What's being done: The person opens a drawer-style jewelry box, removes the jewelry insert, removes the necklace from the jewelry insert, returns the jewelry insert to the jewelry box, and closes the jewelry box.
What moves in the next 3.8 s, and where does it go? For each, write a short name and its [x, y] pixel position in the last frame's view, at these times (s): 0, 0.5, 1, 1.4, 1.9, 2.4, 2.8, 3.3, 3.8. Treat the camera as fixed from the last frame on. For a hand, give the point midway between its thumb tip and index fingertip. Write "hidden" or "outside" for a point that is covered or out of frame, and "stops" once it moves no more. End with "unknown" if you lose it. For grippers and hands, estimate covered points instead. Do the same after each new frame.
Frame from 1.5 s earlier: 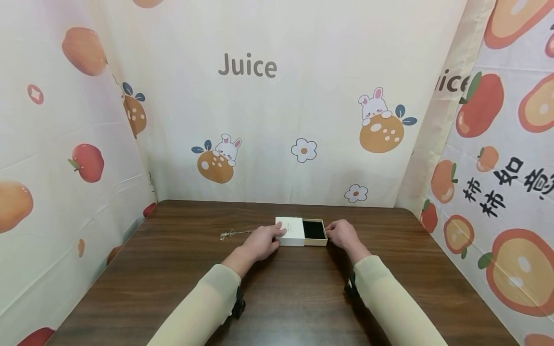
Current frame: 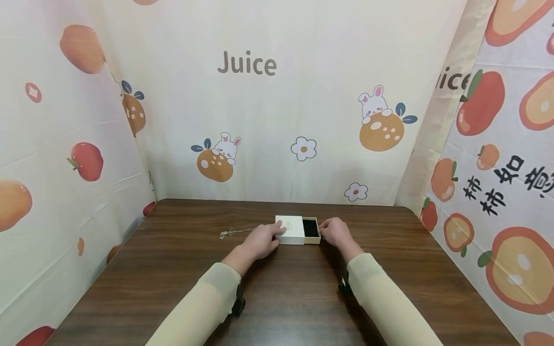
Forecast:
right hand: [321, 233] [319, 233] [317, 233] [317, 233] [316, 232] [313, 232] [307, 233] stops

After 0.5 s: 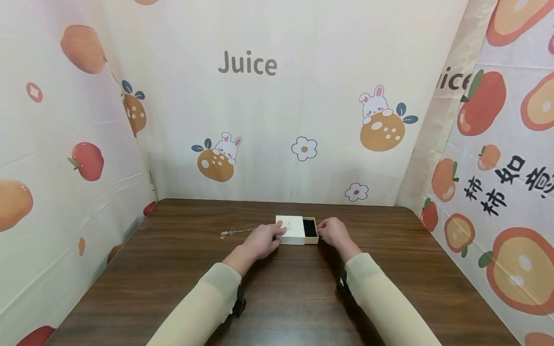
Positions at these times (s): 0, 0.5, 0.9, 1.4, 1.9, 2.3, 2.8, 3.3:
right hand: [319, 233] [317, 233] [317, 233] [317, 232] [314, 232] [308, 233] stops

